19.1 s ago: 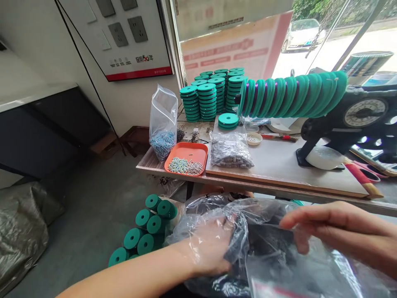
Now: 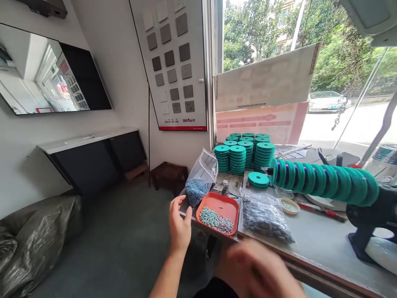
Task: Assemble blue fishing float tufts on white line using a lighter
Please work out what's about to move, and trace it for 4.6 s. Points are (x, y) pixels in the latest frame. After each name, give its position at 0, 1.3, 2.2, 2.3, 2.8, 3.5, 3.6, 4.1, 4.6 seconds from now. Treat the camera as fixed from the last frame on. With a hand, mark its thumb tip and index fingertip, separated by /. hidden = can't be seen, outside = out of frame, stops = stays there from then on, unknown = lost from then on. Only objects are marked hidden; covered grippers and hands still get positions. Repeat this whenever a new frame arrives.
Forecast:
clear zip bag of blue tubes: (200, 182) (204, 282) (210, 269) (204, 264) (194, 251) (179, 250) (177, 247) stops
handful of blue tubes: hidden hidden hidden (192, 246) (196, 213) (223, 200) (222, 201) (225, 205) (228, 210)
left hand: (190, 208)/(186, 199) (179, 283)/(199, 276) (185, 268)/(196, 257) (185, 258)/(197, 249) (175, 246)/(184, 233) (155, 255)/(168, 240) (154, 253)/(165, 240) (153, 252)/(166, 236) (150, 257)/(165, 241)

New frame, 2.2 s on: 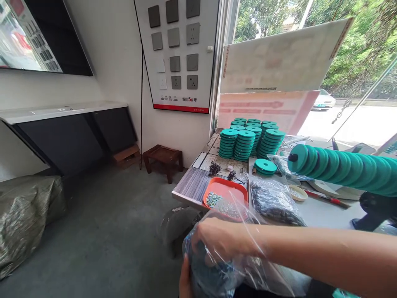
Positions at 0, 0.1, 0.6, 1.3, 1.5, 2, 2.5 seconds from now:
clear zip bag of blue tubes: (220, 252) (216, 249) (205, 236) (185, 235) (184, 233) (184, 233) (179, 233)
handful of blue tubes: hidden (203, 232) (210, 197) (229, 184) (228, 185) (231, 189) (235, 194)
left hand: (190, 252)/(203, 241) (192, 243)/(206, 233) (181, 231)/(194, 218) (156, 241)/(174, 225) (156, 239)/(173, 227) (156, 239)/(172, 222) (151, 243)/(169, 226)
right hand: (209, 262)/(202, 263) (213, 244)/(205, 250) (217, 212)/(207, 214) (224, 193)/(227, 192) (224, 193)/(226, 191) unknown

